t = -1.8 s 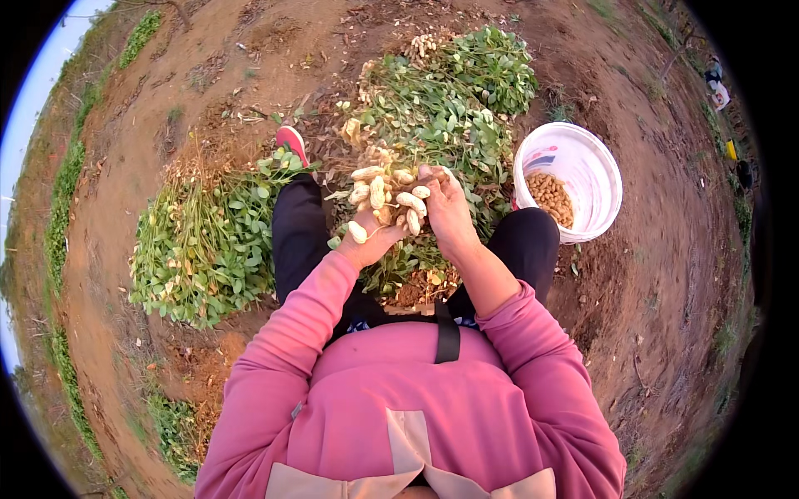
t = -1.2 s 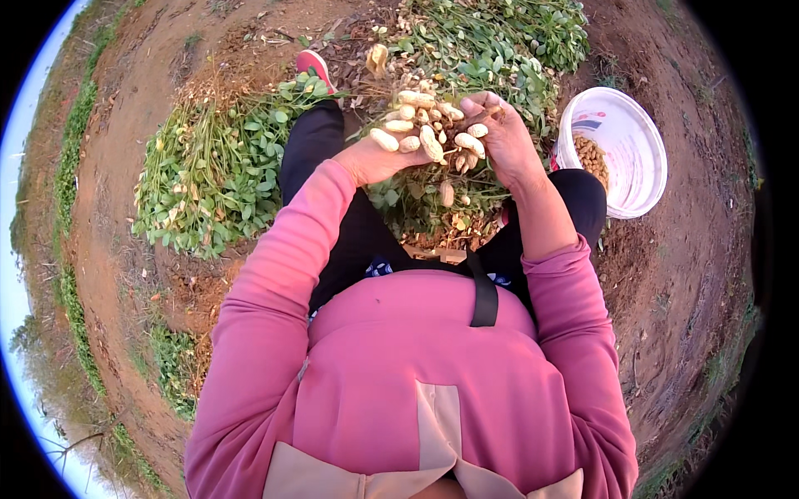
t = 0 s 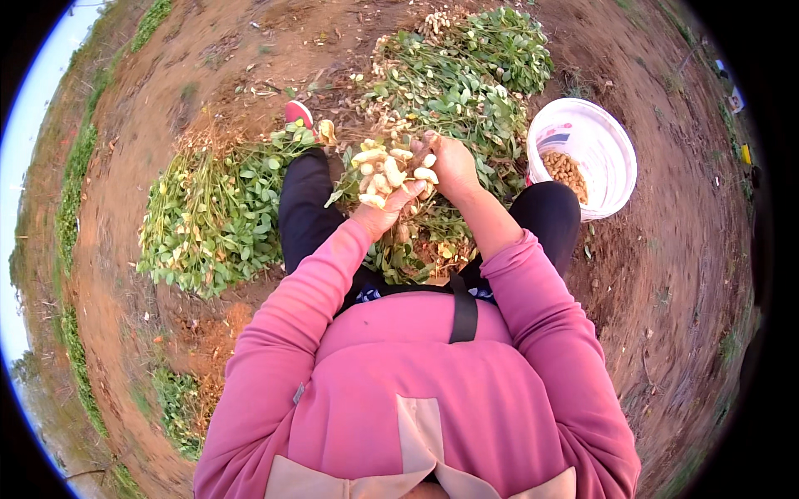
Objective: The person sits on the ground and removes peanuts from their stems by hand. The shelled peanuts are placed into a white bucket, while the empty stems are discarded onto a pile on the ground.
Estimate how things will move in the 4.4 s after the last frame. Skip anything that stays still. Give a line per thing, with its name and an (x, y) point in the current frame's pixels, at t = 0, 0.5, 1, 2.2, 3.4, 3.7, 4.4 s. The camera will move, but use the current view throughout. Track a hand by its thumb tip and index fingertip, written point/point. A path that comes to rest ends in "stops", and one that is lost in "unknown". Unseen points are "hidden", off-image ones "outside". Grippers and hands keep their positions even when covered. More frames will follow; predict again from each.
bushy peanut plant with roots: (397, 185) (385, 180) (398, 176) (414, 107) (429, 90) (415, 93) (406, 92)
left hand: (422, 183)/(423, 170) (411, 165)/(409, 160) (429, 181)/(426, 161) (436, 96)/(431, 88) (456, 78)/(440, 84) (440, 79)/(425, 82) (428, 67)/(407, 71)
right hand: (413, 150)/(427, 151) (455, 149)/(456, 158) (421, 176)/(433, 161) (442, 127)/(455, 111) (468, 98)/(471, 110) (457, 96)/(461, 100) (419, 122)/(425, 126)

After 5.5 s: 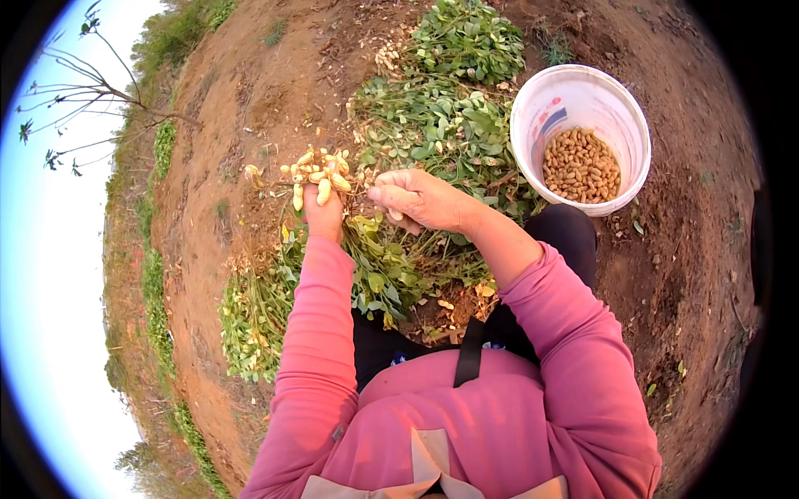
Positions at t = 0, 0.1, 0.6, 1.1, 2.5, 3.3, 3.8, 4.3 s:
bushy peanut plant with roots: (343, 200) (343, 201) (362, 206) (349, 194) (348, 187) (378, 170) (380, 194) (392, 218)
left hand: (331, 166)/(337, 166) (328, 168)/(334, 172) (368, 175)/(372, 174) (360, 163)/(355, 159) (361, 164)/(355, 170) (392, 171)/(391, 167) (376, 162)/(383, 175) (408, 229)/(411, 215)
right hand: (372, 197)/(386, 212) (386, 169)/(389, 177) (375, 203)/(386, 188) (377, 173)/(380, 176) (456, 138)/(468, 133) (383, 192)/(396, 186) (523, 123)/(540, 95) (405, 155)/(404, 159)

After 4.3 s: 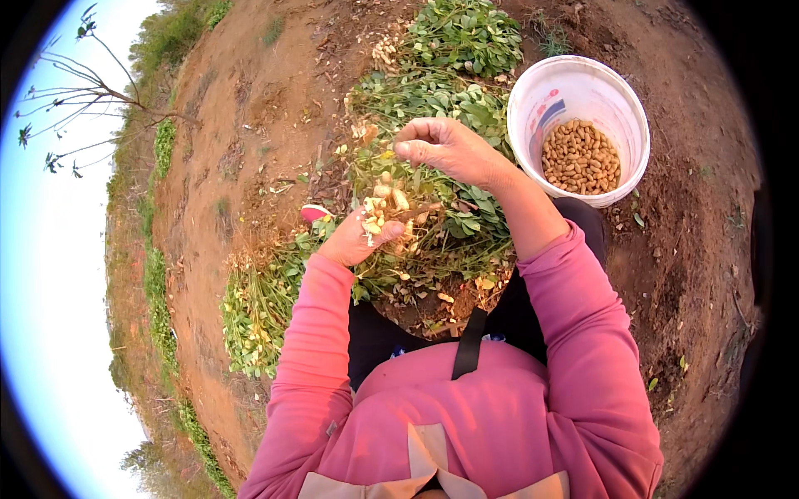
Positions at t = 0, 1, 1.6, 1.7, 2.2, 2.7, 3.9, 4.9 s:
bushy peanut plant with roots: (387, 212) (357, 189) (365, 178) (368, 178) (383, 209) (403, 219) (395, 228) (359, 236)
left hand: (403, 223)/(407, 209) (393, 234)/(394, 221) (405, 213)/(389, 190) (401, 204)/(371, 174) (401, 217)/(392, 197) (420, 223)/(410, 210) (393, 220)/(402, 195) (314, 189)/(340, 185)
right hand: (399, 149)/(398, 153) (385, 238)/(378, 197) (377, 209)/(385, 191) (380, 204)/(389, 186) (375, 227)/(383, 202) (397, 147)/(409, 165) (389, 192)/(395, 205) (508, 111)/(518, 85)

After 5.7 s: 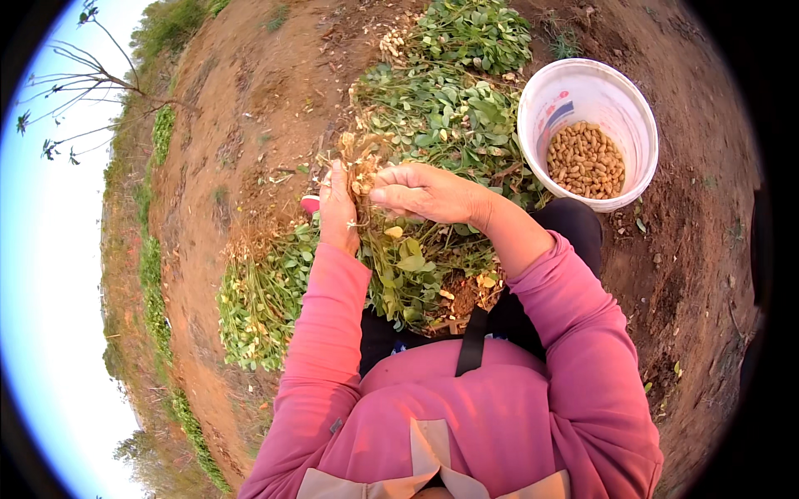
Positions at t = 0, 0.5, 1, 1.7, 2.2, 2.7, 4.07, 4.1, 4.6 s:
bushy peanut plant with roots: (377, 218) (357, 226) (372, 216) (361, 206) (356, 192) (366, 187) (370, 198) (370, 198) (367, 207)
left hand: (332, 163)/(354, 162) (297, 178)/(332, 186) (325, 160)/(348, 159) (301, 164)/(337, 167) (356, 190)/(347, 171) (373, 190)/(358, 176) (375, 190)/(375, 181) (374, 189)/(375, 180) (378, 199)/(372, 172)
right hand: (376, 188)/(396, 203) (365, 196)/(367, 180) (378, 187)/(387, 197) (388, 230)/(385, 181) (371, 229)/(379, 204) (368, 191)/(382, 170) (372, 187)/(373, 170) (372, 187)/(374, 171) (373, 193)/(388, 186)

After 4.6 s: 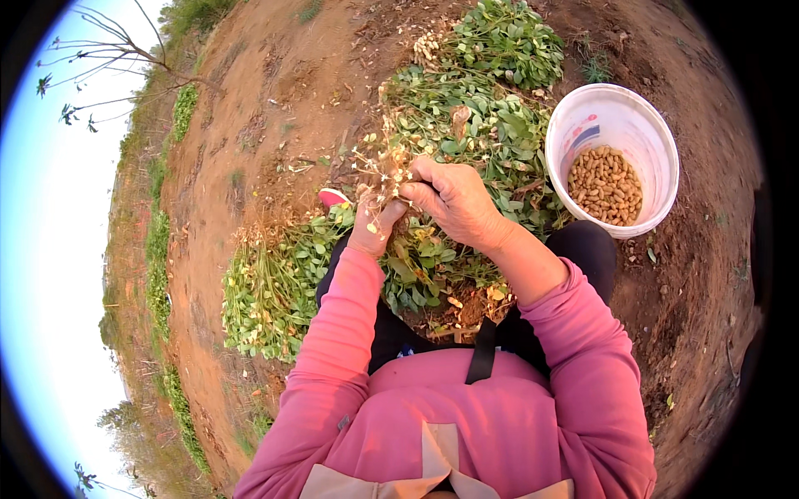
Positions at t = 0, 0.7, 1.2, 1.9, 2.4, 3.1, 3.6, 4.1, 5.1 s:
bushy peanut plant with roots: (393, 206) (284, 209) (285, 250) hidden hidden hidden hidden hidden hidden
slender long-stemmed peanut plant: hidden hidden hidden (420, 231) (420, 231) (405, 248) (410, 247) (399, 187) (295, 249)
left hand: (406, 199)/(402, 171) (280, 219)/(257, 213) (306, 268)/(282, 260) (432, 254)/(422, 245) (415, 273)/(405, 251) (397, 204)/(401, 202) (399, 196)/(410, 196) (378, 253)/(373, 231) (195, 244)/(210, 238)
right hand: (404, 193)/(419, 187) (425, 196)/(420, 172) (440, 227)/(441, 213) (484, 172)/(488, 162) (476, 197)/(482, 188) (429, 254)/(408, 206) (427, 244)/(412, 207) (389, 190)/(410, 188) (432, 179)/(444, 183)

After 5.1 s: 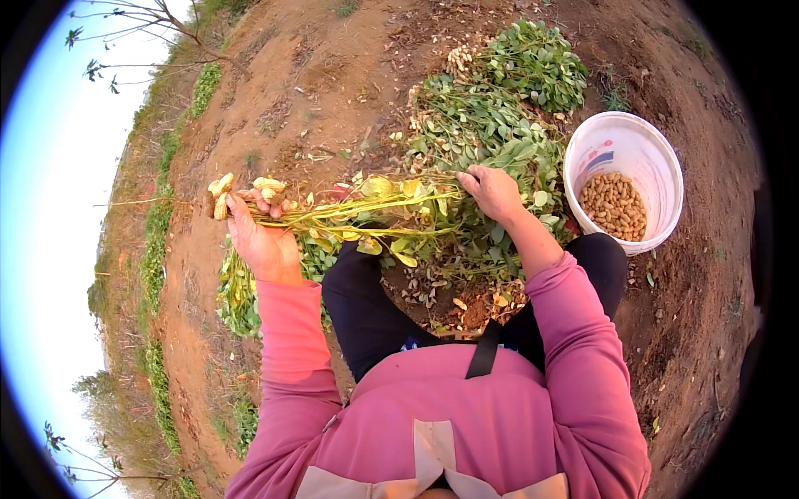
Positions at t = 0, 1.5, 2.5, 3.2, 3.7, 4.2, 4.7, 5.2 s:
slender long-stemmed peanut plant: (335, 215) (413, 243) (394, 236) (397, 244) (396, 245) (407, 245) (412, 247) (384, 253)
left hand: (227, 197)/(243, 195) (375, 189)/(390, 196) (359, 180)/(366, 188) (352, 191)/(367, 205) (355, 192)/(371, 207) (394, 190)/(400, 193) (397, 191)/(407, 202) (357, 191)/(363, 202)
right hand: (461, 176)/(470, 183) (414, 225)/(409, 199) (430, 186)/(437, 197) (424, 193)/(420, 198) (407, 246)/(401, 249) (422, 222)/(429, 210) (422, 223)/(431, 211) (518, 158)/(520, 155)

